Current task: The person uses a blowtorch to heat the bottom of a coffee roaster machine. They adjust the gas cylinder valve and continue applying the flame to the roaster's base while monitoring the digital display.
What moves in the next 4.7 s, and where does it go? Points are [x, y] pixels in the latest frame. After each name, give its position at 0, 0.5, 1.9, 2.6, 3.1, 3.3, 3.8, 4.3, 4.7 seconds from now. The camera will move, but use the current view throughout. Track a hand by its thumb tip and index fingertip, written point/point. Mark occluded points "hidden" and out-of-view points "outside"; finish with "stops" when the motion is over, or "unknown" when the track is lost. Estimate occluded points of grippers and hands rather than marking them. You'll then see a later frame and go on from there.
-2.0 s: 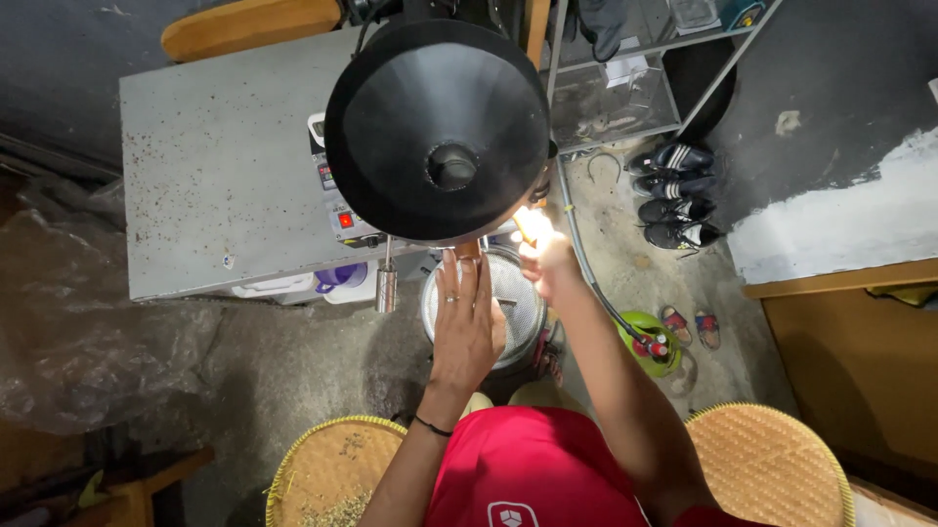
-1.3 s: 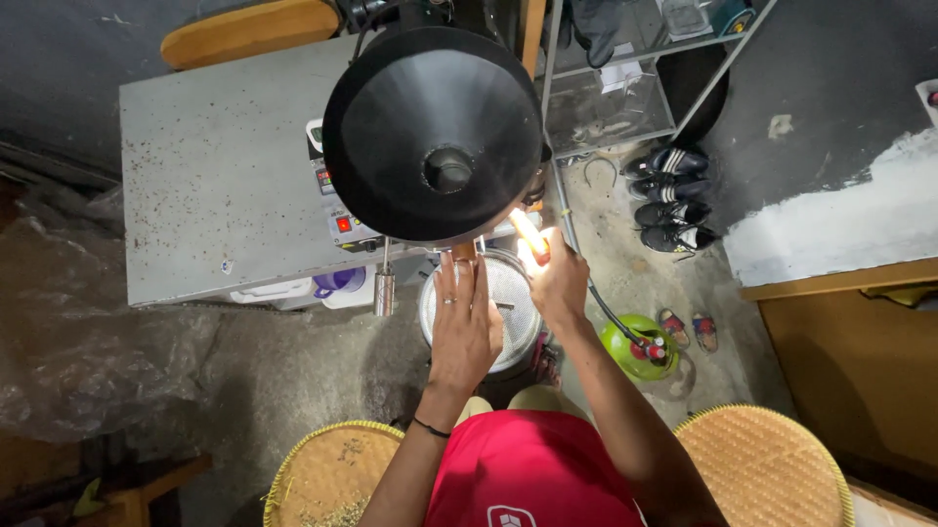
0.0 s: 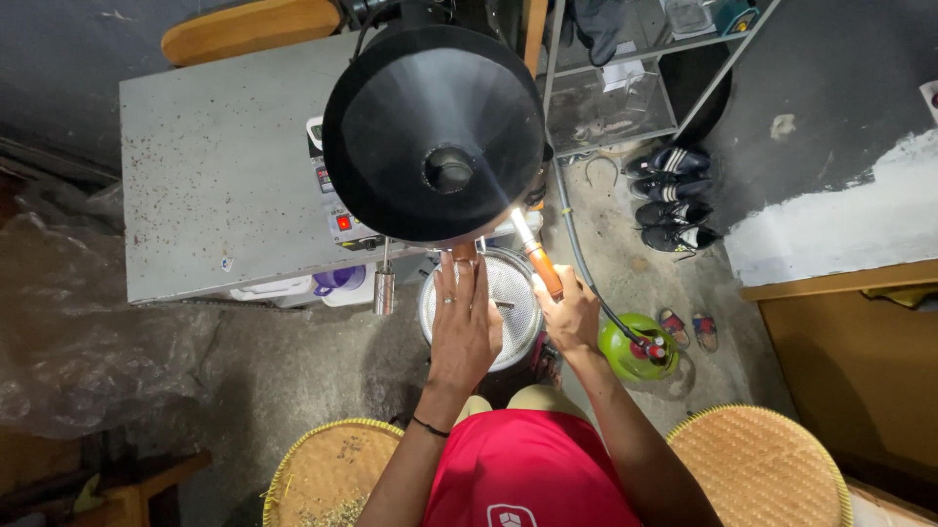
wooden-handled metal sampling scoop: [536, 253] [532, 239] [535, 249] [537, 254] [532, 240] [527, 229] [525, 229] [530, 242] [537, 251]
right hand: [537, 282]/[551, 273] [523, 259]/[542, 259] [536, 280]/[552, 271] [537, 283]/[551, 273] [524, 260]/[544, 259] [523, 232]/[533, 244] [519, 229]/[527, 237] [527, 267]/[545, 256] [537, 281]/[553, 268]

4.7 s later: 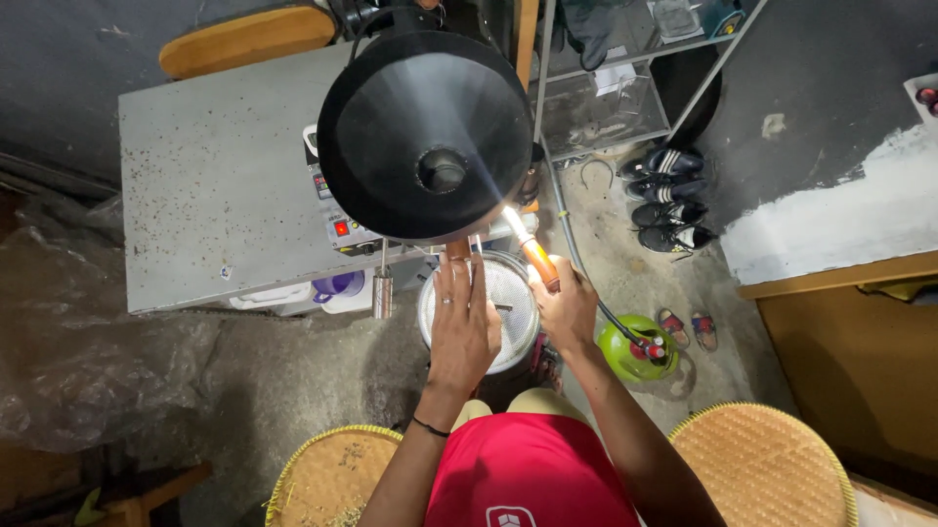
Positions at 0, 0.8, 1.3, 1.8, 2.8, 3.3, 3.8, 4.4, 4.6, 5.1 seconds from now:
wooden-handled metal sampling scoop: [532, 250] [531, 250] [517, 223] [517, 228] [514, 224] [514, 224] [503, 226] stops
left hand: [484, 304]/[482, 257] [482, 301]/[480, 257] [482, 301]/[479, 257] [481, 303]/[479, 258] [477, 311]/[478, 264] [472, 316]/[473, 271] [466, 323]/[472, 287] [440, 316]/[435, 282] [437, 317]/[434, 286] [432, 304]/[437, 277]
right hand: [532, 280]/[548, 267] [532, 277]/[545, 269] [522, 223]/[509, 234] [515, 248]/[531, 242] [517, 255]/[531, 261] [519, 256]/[529, 258] [485, 260]/[483, 246] [442, 253]/[456, 248] [447, 266]/[461, 258] [455, 274]/[455, 251]

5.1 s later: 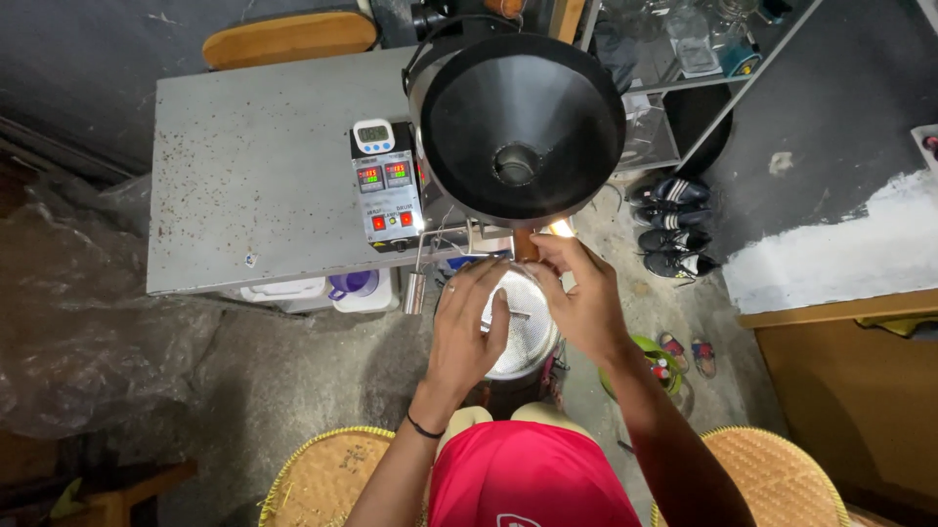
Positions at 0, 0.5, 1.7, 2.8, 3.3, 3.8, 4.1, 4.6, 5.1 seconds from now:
left hand: [501, 292]/[511, 264] [512, 280]/[524, 255] [517, 290]/[527, 261] [599, 248]/[572, 202] [592, 252]/[568, 202] [593, 271]/[592, 233] [569, 282]/[567, 276] [518, 298]/[524, 290] [484, 328]/[489, 312]
right hand: [525, 264]/[530, 241] [535, 248]/[529, 237] [542, 249]/[537, 245] [570, 185]/[583, 128] [570, 188]/[585, 127] [605, 166]/[613, 148] [596, 188]/[610, 202] [577, 255]/[571, 248] [573, 302]/[566, 311]

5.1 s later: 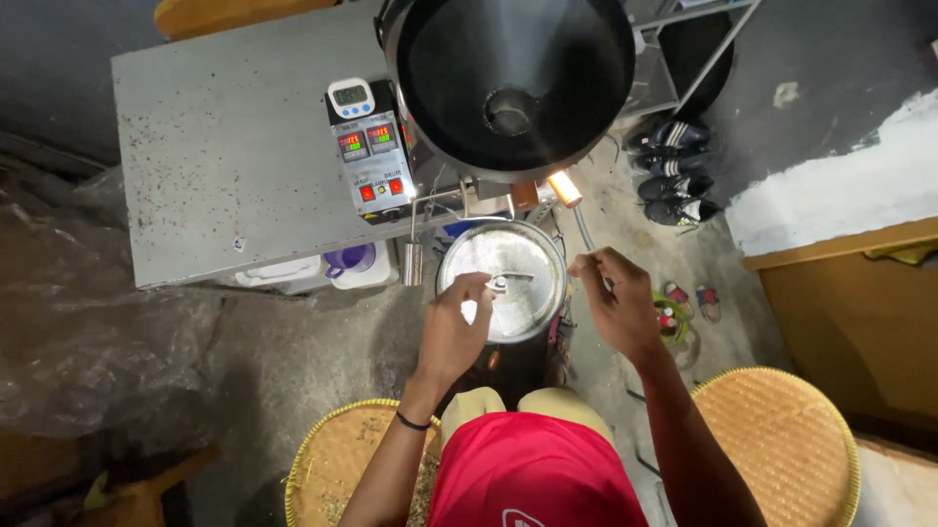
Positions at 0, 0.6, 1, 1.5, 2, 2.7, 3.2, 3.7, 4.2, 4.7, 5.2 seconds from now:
wooden-handled metal sampling scoop: [564, 189] [564, 189] [564, 189] [576, 180] [582, 178] [587, 187] [598, 193] [592, 201] [591, 201] [572, 181] [577, 179]
left hand: [486, 295]/[490, 278] [532, 268]/[542, 238] [542, 256]/[551, 223] [535, 254]/[544, 218] [537, 252]/[544, 213] [542, 254]/[549, 210] stops
right hand: [578, 259]/[571, 269] [584, 217]/[575, 223] [586, 184]/[568, 203] [558, 198]/[574, 195] [556, 198]/[577, 195] [571, 218]/[586, 209] [594, 235]/[606, 222] [589, 241]/[603, 228] [590, 240]/[602, 224] [576, 199]/[567, 201] [562, 184]/[565, 189]

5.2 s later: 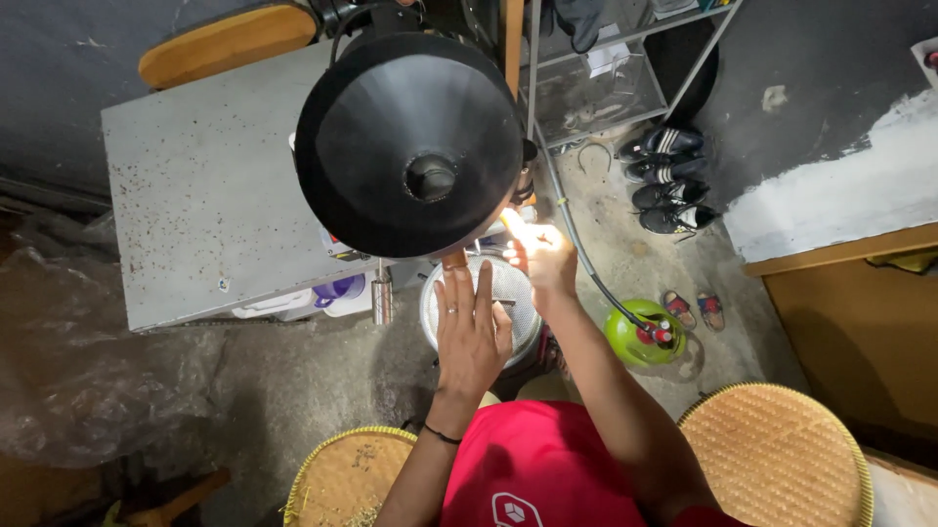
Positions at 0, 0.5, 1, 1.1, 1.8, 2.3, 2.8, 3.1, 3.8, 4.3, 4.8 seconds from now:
wooden-handled metal sampling scoop: [517, 227] [522, 233] [530, 248] [531, 248] [532, 251] [525, 239] [515, 227] [517, 226] [525, 239] [532, 250] [533, 254]
right hand: [514, 225]/[519, 228] [518, 247]/[531, 245] [537, 278]/[550, 261] [538, 278]/[551, 264] [539, 282]/[555, 265] [527, 266]/[538, 250] [522, 227]/[523, 238] [516, 226]/[515, 233] [527, 270]/[538, 255] [537, 280]/[552, 262] [538, 283]/[552, 268]

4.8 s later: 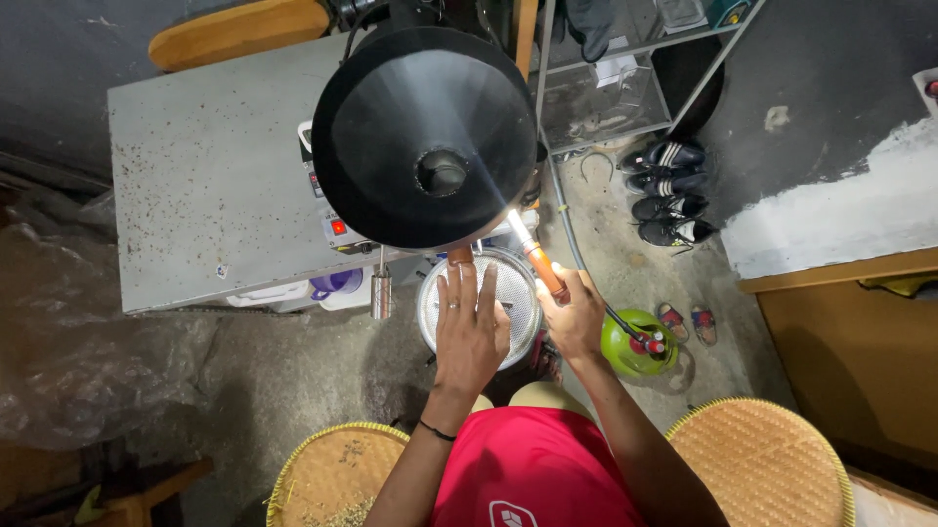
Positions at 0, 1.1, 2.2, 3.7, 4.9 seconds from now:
wooden-handled metal sampling scoop: [536, 256] [522, 228] [519, 227] [532, 219] hidden
left hand: [494, 304]/[496, 264] [494, 304]/[498, 266] [495, 314]/[498, 277] [598, 350]/[605, 322] [646, 340]/[654, 332]
right hand: [539, 285]/[554, 270] [536, 216]/[512, 231] [517, 246]/[531, 242] [638, 339]/[640, 334] [661, 350]/[674, 350]

